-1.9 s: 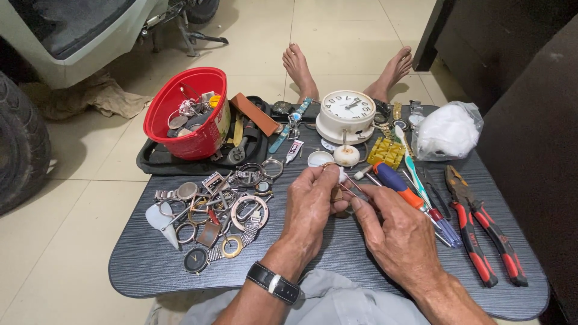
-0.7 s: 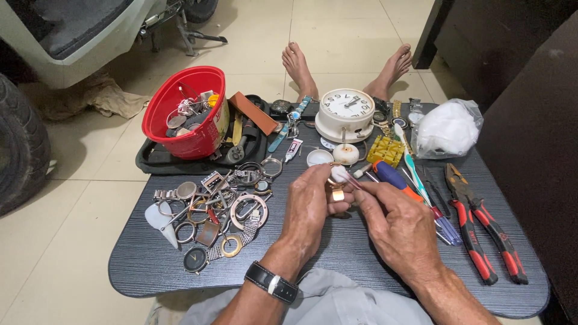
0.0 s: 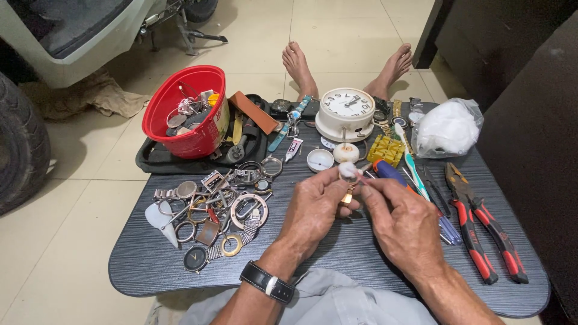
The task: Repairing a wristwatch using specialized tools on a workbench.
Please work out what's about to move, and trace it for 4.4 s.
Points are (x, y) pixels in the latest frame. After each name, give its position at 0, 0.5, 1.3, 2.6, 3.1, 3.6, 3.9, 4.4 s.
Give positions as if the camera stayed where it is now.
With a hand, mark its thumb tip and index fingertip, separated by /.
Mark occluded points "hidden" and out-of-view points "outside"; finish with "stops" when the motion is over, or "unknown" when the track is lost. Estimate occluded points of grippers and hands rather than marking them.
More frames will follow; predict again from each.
left hand: (347, 185)/(359, 176) (345, 173)/(349, 172) (344, 185)/(348, 167) (346, 186)/(352, 171) (346, 187)/(355, 176) (345, 185)/(348, 168) (345, 188)/(347, 172) (348, 188)/(354, 174)
right hand: (366, 193)/(363, 185) (362, 198)/(360, 195) (369, 195)/(369, 187) (369, 198)/(369, 194) (364, 198)/(363, 194) (373, 196)/(374, 193) (370, 197)/(369, 196) (366, 198)/(365, 194)

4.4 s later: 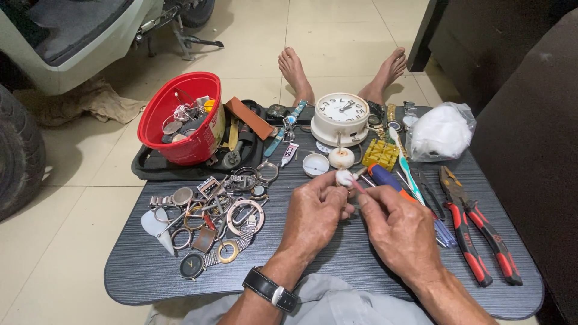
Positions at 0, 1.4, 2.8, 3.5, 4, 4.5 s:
left hand: (345, 192)/(351, 179) (344, 192)/(346, 176) (336, 174)/(338, 171) (333, 173)/(339, 171) (341, 179)/(347, 175) (338, 178)/(343, 170)

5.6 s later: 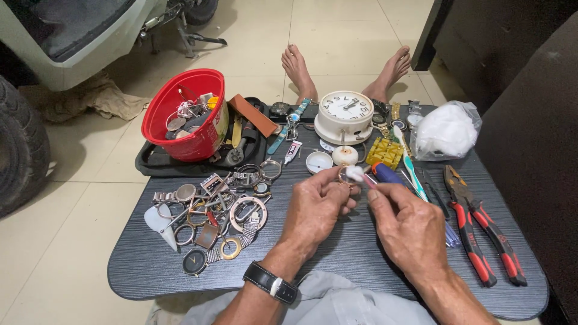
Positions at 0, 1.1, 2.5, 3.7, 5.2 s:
pink metal tweezers: (370, 182) (360, 190) (363, 187) (369, 183) (368, 182)
small white cotton wad: (355, 172) (345, 180) (348, 176) (354, 172) (354, 171)
right hand: (375, 197)/(376, 192) (365, 204)/(364, 199) (367, 201)/(365, 195) (372, 199)/(372, 195) (370, 196)/(371, 192)

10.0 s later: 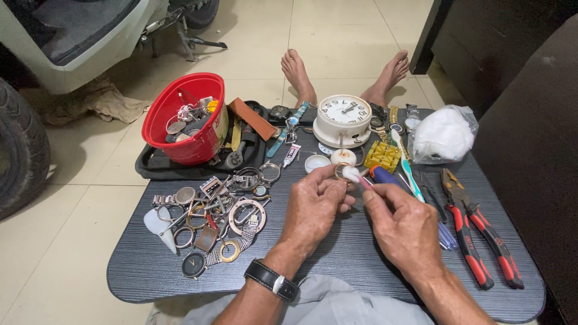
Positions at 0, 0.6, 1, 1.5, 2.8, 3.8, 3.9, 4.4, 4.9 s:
left hand: (344, 187)/(343, 169) (342, 185)/(342, 168) (344, 187)/(343, 168) (344, 188)/(343, 168) (338, 169)/(341, 166) (337, 171)/(348, 172) (337, 182)/(346, 169) (349, 186)/(349, 168) (351, 186)/(358, 175)

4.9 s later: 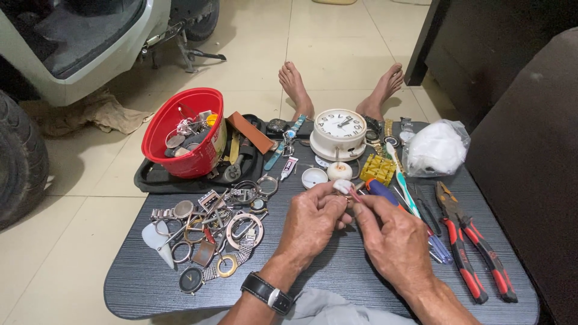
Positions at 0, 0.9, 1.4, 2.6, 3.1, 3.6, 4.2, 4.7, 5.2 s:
left hand: (345, 203)/(352, 192) (337, 186)/(338, 178) (343, 205)/(343, 185) (336, 199)/(338, 180) (338, 201)/(338, 182) (341, 204)/(343, 185) (338, 201)/(338, 182) (341, 203)/(343, 184) (341, 205)/(344, 187)

